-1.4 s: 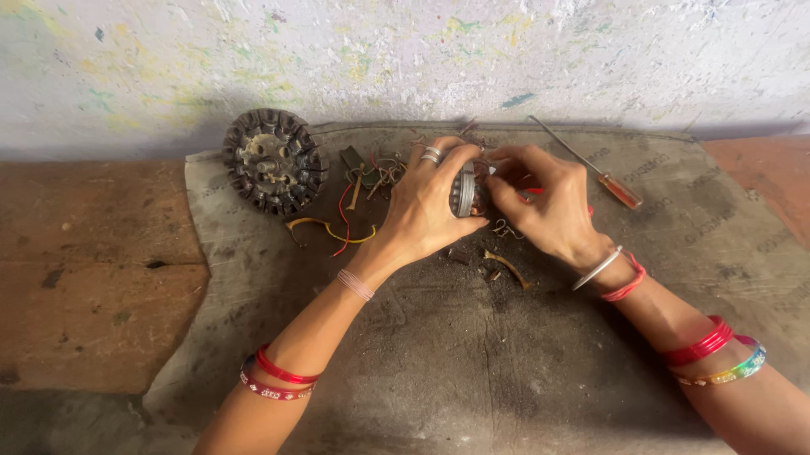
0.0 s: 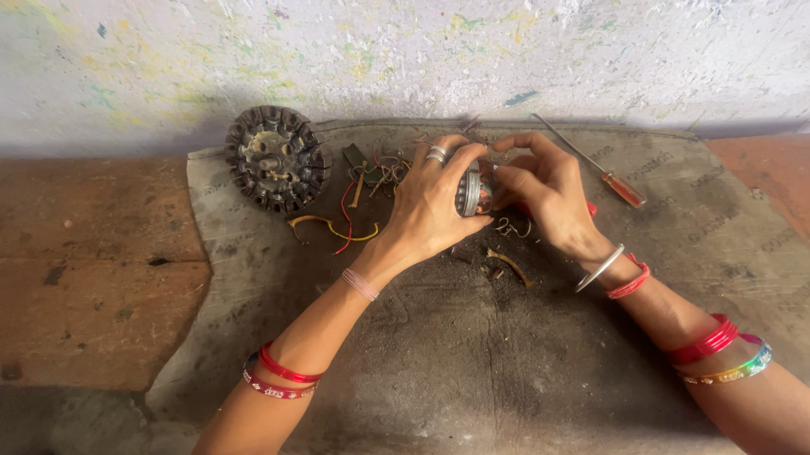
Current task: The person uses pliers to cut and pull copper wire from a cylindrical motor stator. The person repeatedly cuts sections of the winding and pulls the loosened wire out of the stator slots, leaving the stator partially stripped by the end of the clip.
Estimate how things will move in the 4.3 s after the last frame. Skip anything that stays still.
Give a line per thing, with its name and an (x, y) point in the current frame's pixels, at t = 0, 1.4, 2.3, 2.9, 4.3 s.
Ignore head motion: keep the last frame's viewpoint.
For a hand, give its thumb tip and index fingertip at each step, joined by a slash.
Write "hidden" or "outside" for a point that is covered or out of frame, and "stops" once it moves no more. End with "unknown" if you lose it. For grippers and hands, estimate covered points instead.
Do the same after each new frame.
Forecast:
right hand: (503, 172)/(499, 146) (500, 172)/(493, 182) (487, 178)/(482, 182) (499, 182)/(495, 179) (482, 193)/(485, 165)

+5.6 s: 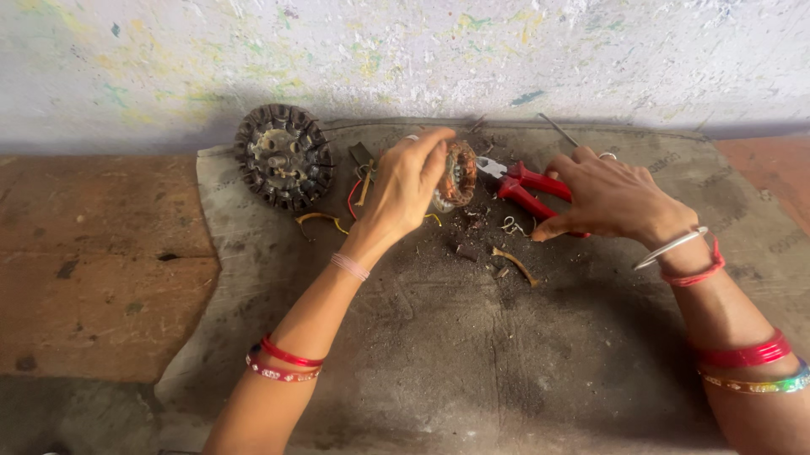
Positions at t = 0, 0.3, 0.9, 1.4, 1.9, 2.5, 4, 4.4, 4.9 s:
small copper-wound motor stator: (453, 176) (452, 179) (450, 173) (446, 168) (438, 168) (431, 158) (432, 159) (435, 161) (436, 165)
red-handled pliers: (523, 185) (525, 182) (530, 140) (512, 151) (507, 162) (505, 161) (497, 168) (499, 168) (501, 173)
left hand: (441, 146)/(448, 138) (436, 141)/(443, 129) (463, 169)/(456, 136) (471, 205)/(449, 132) (447, 206)/(449, 127) (454, 197)/(431, 120) (455, 195)/(424, 118) (459, 195)/(424, 117) (461, 201)/(425, 127)
right hand: (535, 239)/(551, 181) (540, 218)/(564, 194) (532, 160)/(549, 165) (528, 176)/(532, 117) (533, 191)/(520, 129) (526, 193)/(524, 131) (522, 197)/(526, 140) (536, 202)/(535, 142) (535, 203)/(530, 151)

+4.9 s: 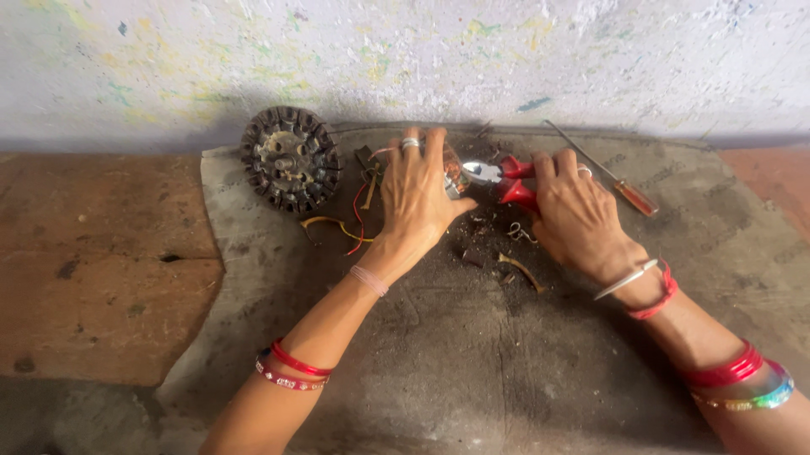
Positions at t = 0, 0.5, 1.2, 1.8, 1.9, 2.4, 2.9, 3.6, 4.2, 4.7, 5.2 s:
small copper-wound motor stator: (447, 169) (444, 170) (441, 169) (437, 156) (435, 154) (442, 158) (456, 164) (454, 170) (459, 154) (459, 151) (450, 158)
red-handled pliers: (516, 179) (518, 176) (506, 188) (566, 128) (551, 141) (523, 163) (522, 166) (535, 161) (520, 179) (523, 178) (513, 183)
left hand: (471, 206)/(437, 132) (470, 205)/(435, 131) (464, 200)/(430, 129) (465, 195)/(428, 118) (462, 189)/(416, 117) (475, 192)/(438, 129) (474, 182)/(450, 131) (465, 215)/(456, 126) (437, 154)/(430, 120) (458, 154)/(447, 117) (436, 142)/(427, 124)
right hand: (547, 209)/(542, 157) (544, 190)/(556, 146) (535, 219)/(533, 184) (545, 163)/(542, 153) (536, 159)/(548, 148) (541, 194)/(529, 138) (537, 198)/(530, 141) (550, 184)/(545, 139) (552, 199)/(538, 158) (546, 198)/(534, 147) (539, 211)/(528, 153)

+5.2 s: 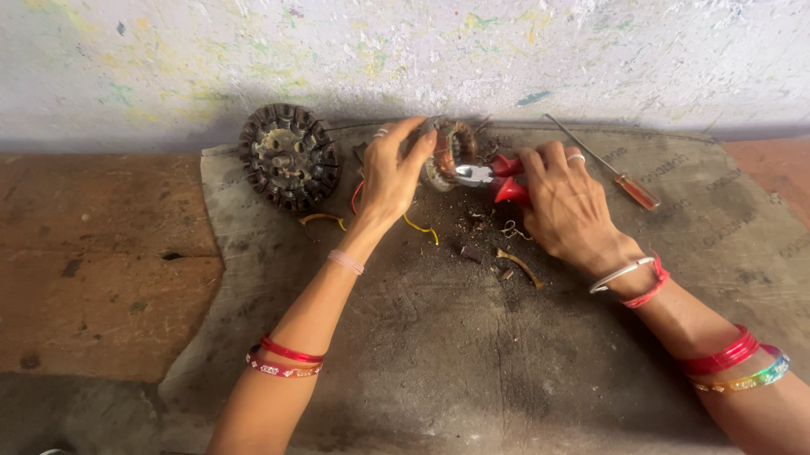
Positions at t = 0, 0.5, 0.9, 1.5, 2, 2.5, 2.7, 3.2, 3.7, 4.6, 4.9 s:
red-handled pliers: (509, 178) (506, 184) (501, 188) (501, 197) (517, 170) (513, 175) (511, 175) (511, 177) (508, 182) (531, 167) (524, 171)
left hand: (431, 138)/(423, 121) (464, 154)/(430, 119) (456, 151)/(428, 123) (456, 150)/(431, 115) (437, 141)/(430, 119) (439, 140)/(429, 124) (440, 138)/(427, 120) (446, 145)/(434, 124) (442, 142)/(432, 120) (429, 135)/(426, 124) (417, 135)/(426, 127)
right hand: (535, 206)/(522, 148) (527, 206)/(528, 160) (520, 209)/(524, 178) (501, 207)/(504, 184) (537, 192)/(536, 164) (530, 198)/(520, 146) (530, 197)/(517, 146) (537, 200)/(518, 150) (522, 199)/(514, 162) (557, 185)/(538, 140) (552, 189)/(534, 140)

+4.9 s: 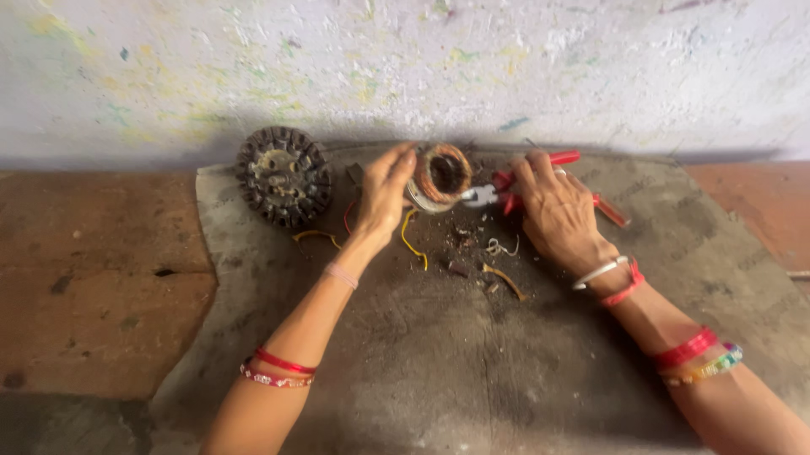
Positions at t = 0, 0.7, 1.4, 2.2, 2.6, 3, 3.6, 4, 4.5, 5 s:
red-handled pliers: (509, 191) (514, 185) (513, 185) (506, 198) (510, 203) (508, 199) (513, 198) (538, 176) (523, 191) (532, 179)
left hand: (408, 158)/(416, 150) (452, 207)/(414, 144) (458, 207)/(427, 138) (460, 214)/(425, 143) (456, 219)/(431, 140) (454, 218)/(431, 139) (459, 214)/(431, 137) (451, 219)/(418, 148) (445, 187)/(415, 147) (450, 196)/(418, 145)
right hand: (536, 207)/(517, 162) (529, 200)/(524, 146) (528, 196)/(523, 147) (512, 200)/(524, 186) (515, 215)/(524, 198) (519, 207)/(520, 196) (513, 197)/(529, 187) (535, 183)/(543, 179) (529, 199)/(532, 183) (519, 189)/(529, 176)

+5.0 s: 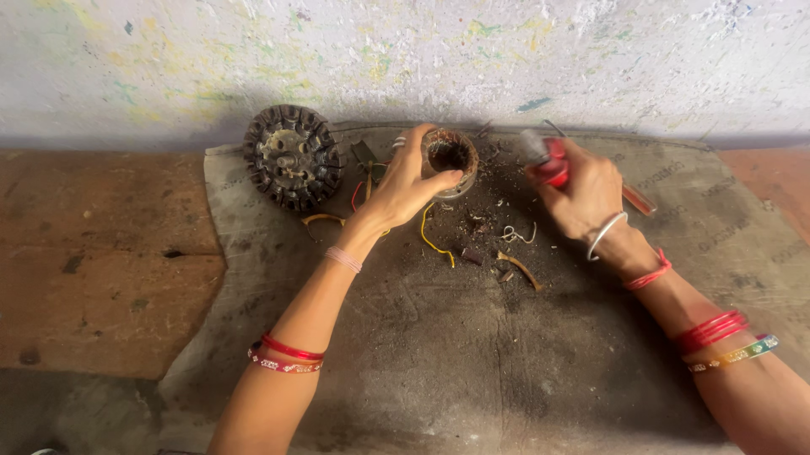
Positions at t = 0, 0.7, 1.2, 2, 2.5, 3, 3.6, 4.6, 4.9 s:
red-handled pliers: (551, 162) (542, 160) (533, 166) (525, 167) (527, 167) (523, 178) (524, 180) (551, 158) (529, 177)
left hand: (464, 178)/(431, 124) (456, 169)/(433, 127) (461, 194)/(437, 131) (470, 194)/(448, 124) (465, 188)/(439, 117) (472, 197)/(441, 114) (467, 191)/(442, 116) (465, 185)/(433, 116) (457, 165)/(425, 121)
right hand: (537, 171)/(547, 158) (535, 168)/(549, 167) (550, 176)/(555, 132) (561, 167)/(551, 111) (558, 167)/(559, 140) (549, 191)/(551, 165) (539, 185)/(547, 167) (547, 163)/(553, 166) (533, 177)/(553, 171)

